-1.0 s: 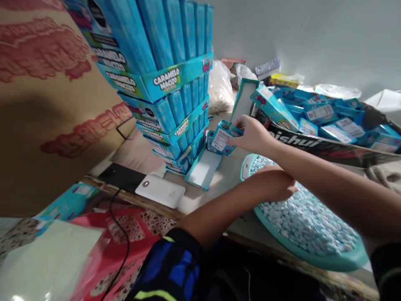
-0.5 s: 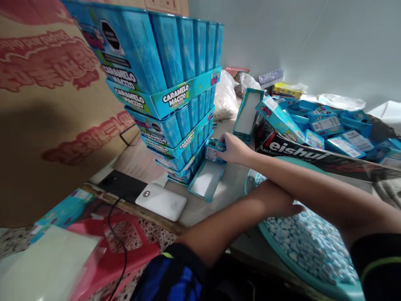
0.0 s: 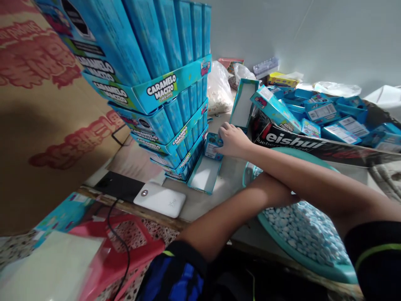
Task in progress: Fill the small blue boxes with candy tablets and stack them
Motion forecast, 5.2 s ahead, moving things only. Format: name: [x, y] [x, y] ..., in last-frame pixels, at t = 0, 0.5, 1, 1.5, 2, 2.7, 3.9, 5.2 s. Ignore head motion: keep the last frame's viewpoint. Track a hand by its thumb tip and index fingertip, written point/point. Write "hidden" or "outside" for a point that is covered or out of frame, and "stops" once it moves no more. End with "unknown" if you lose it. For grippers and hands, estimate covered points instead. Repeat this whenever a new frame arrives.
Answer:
small blue candy box: hidden hidden [321, 114] [347, 113] [296, 151] [285, 146] [301, 160] [304, 162]
handful of white and blue candy tablets: hidden hidden hidden hidden hidden hidden [370, 147] [333, 151]
left hand: [303, 196]/[301, 166] [302, 195]/[295, 191] [309, 190]/[302, 190] [307, 176]/[306, 168] [318, 173]/[288, 124] [293, 143]/[274, 133] [300, 168]/[297, 152] [311, 171]/[304, 152]
right hand: [214, 151]/[219, 139] [284, 105]/[282, 108] [309, 119]/[316, 112] [361, 119]/[360, 118] [304, 149]/[302, 148] [279, 203]/[277, 175] [346, 143]/[355, 138] [346, 133]/[335, 138]

